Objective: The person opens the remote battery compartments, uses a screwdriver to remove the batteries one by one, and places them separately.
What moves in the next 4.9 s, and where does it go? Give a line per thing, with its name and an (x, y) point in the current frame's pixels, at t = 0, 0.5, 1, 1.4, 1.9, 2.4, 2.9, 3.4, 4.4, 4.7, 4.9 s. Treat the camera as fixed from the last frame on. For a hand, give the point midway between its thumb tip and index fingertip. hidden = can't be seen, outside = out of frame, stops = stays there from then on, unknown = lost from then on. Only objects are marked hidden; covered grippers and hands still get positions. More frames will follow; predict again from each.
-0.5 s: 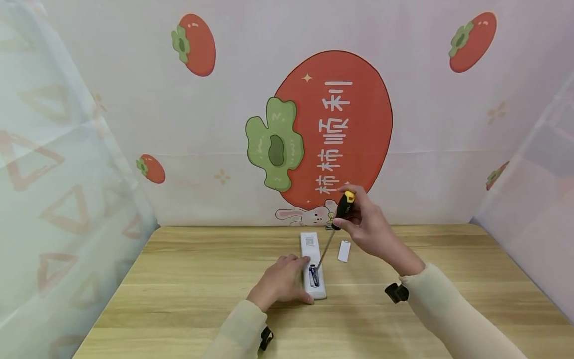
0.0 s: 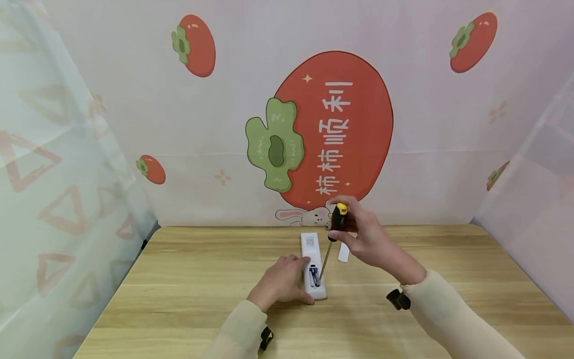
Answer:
black and yellow screwdriver: (331, 242) (328, 251) (327, 252) (327, 247) (328, 248) (328, 250) (324, 258) (322, 259) (322, 240) (326, 236) (327, 235)
right hand: (325, 221) (322, 237) (321, 237) (322, 231) (322, 231) (322, 234) (316, 247) (316, 248) (317, 228) (320, 225) (321, 225)

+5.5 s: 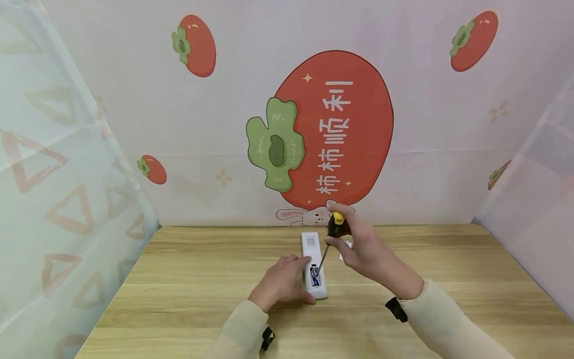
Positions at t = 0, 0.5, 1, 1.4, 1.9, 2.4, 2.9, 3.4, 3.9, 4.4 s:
black and yellow screwdriver: (328, 244) (345, 237) (351, 241) (352, 243) (353, 243) (352, 242) (367, 235) (377, 246) (374, 257) (372, 259)
small blue battery: (315, 276) (314, 276) (312, 277) (312, 278) (311, 278) (281, 282) (225, 289) stops
right hand: (322, 227) (350, 216) (362, 220) (365, 220) (366, 220) (367, 219) (380, 208) (383, 218) (383, 237) (379, 243)

